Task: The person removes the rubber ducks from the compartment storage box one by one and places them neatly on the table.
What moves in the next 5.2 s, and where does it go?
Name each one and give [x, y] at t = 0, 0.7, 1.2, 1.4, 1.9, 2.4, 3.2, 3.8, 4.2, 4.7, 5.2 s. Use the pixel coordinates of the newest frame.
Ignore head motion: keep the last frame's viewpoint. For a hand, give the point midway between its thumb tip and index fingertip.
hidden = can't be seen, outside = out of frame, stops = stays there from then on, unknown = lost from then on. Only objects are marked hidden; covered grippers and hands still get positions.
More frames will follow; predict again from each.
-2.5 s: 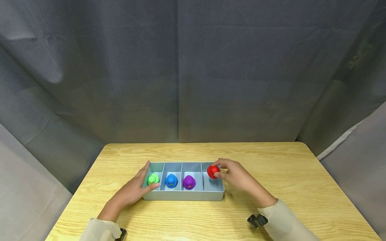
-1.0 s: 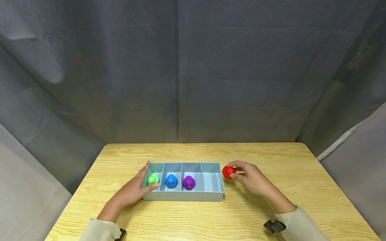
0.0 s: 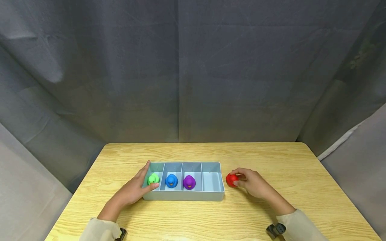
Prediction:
right hand: [236, 177] [237, 179] [235, 174] [233, 172] [224, 168] [211, 166] [200, 174] [196, 177] [194, 179] stops

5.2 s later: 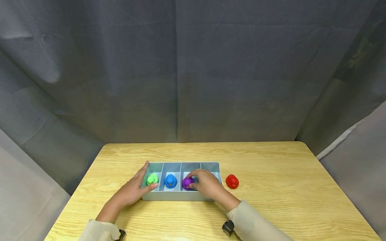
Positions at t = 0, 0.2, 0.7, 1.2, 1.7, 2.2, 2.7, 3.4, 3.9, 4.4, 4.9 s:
purple rubber duck: [188, 183] [188, 184] [188, 183] [190, 179] [192, 175] [196, 173] [203, 172] [214, 171] [223, 171] [233, 173] [243, 175]
right hand: [194, 181] [193, 181] [193, 179] [195, 174] [197, 171] [201, 169] [208, 168] [219, 167] [228, 167] [238, 168] [247, 171]

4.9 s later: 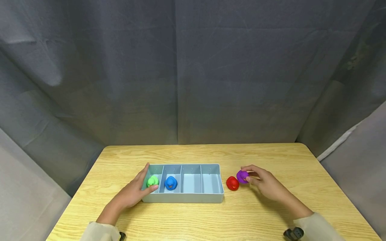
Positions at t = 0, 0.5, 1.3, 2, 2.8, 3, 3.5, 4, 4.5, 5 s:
right hand: [247, 172] [251, 177] [251, 176] [241, 169] [219, 166] [213, 166] [198, 170] [188, 174] [180, 177] [175, 177]

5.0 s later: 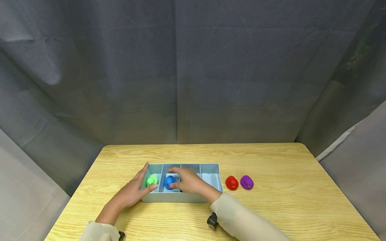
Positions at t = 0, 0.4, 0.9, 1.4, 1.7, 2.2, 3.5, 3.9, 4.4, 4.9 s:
blue rubber duck: [170, 183] [171, 182] [171, 183] [170, 184] [170, 184] [169, 181] [175, 174] [181, 172] [189, 171] [198, 171]
right hand: [174, 176] [173, 178] [173, 179] [174, 180] [174, 179] [174, 176] [181, 171] [186, 169] [193, 169] [201, 169]

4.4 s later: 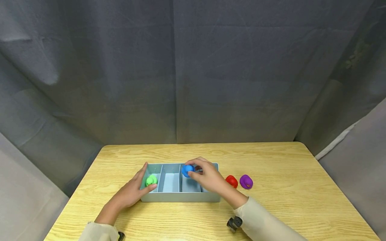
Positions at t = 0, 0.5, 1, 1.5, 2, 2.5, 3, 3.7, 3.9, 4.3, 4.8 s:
blue rubber duck: [188, 171] [197, 171] [210, 172] [223, 171] [238, 170] [251, 173] [257, 176] [260, 179] stops
right hand: [192, 168] [200, 169] [214, 169] [228, 168] [243, 168] [256, 169] [261, 172] [264, 176] [263, 178] [264, 178] [264, 174]

